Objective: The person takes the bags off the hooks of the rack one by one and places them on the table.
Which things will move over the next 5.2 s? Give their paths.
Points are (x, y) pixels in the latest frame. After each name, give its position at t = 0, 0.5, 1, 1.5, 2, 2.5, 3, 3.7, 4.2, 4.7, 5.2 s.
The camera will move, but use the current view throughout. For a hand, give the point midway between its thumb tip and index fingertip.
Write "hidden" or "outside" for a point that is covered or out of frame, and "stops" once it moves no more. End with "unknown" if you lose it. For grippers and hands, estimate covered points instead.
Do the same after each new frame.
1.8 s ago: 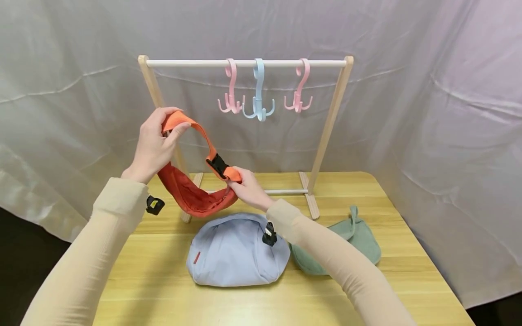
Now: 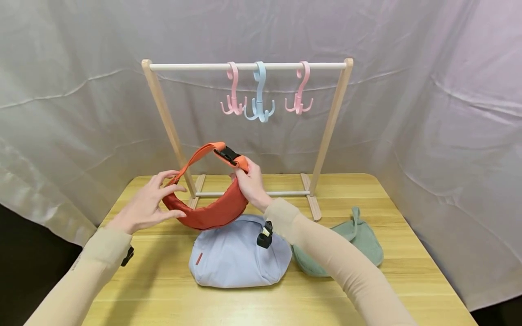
red waist bag with orange strap: (207, 213) (207, 210) (201, 205) (193, 203) (183, 198) (161, 200) (145, 234) (151, 255) (159, 253) stops
light blue fabric bag: (240, 254) (240, 254) (240, 254) (240, 254) (240, 254) (240, 254) (240, 254) (240, 254) (240, 254) (244, 253) (253, 251)
left hand: (186, 203) (181, 210) (169, 199) (159, 192) (151, 183) (135, 178) (123, 214) (135, 234) (173, 226) (180, 236) (175, 238)
right hand: (233, 163) (237, 165) (239, 169) (229, 190) (223, 194) (204, 194) (189, 218) (195, 231) (220, 230) (236, 249) (249, 250)

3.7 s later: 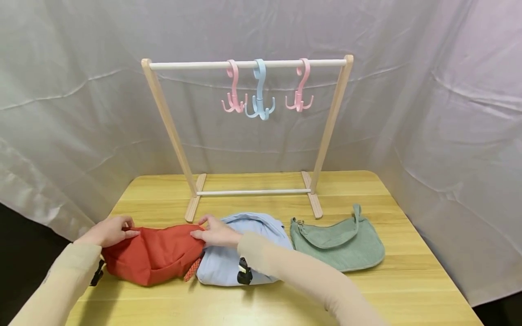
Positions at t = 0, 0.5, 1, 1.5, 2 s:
light blue fabric bag: (243, 250) (243, 250) (246, 251) (254, 249) (256, 249)
left hand: (137, 233) (174, 225) (181, 235) (177, 237) (183, 237)
right hand: (196, 230) (222, 229) (238, 247) (251, 248) (253, 248)

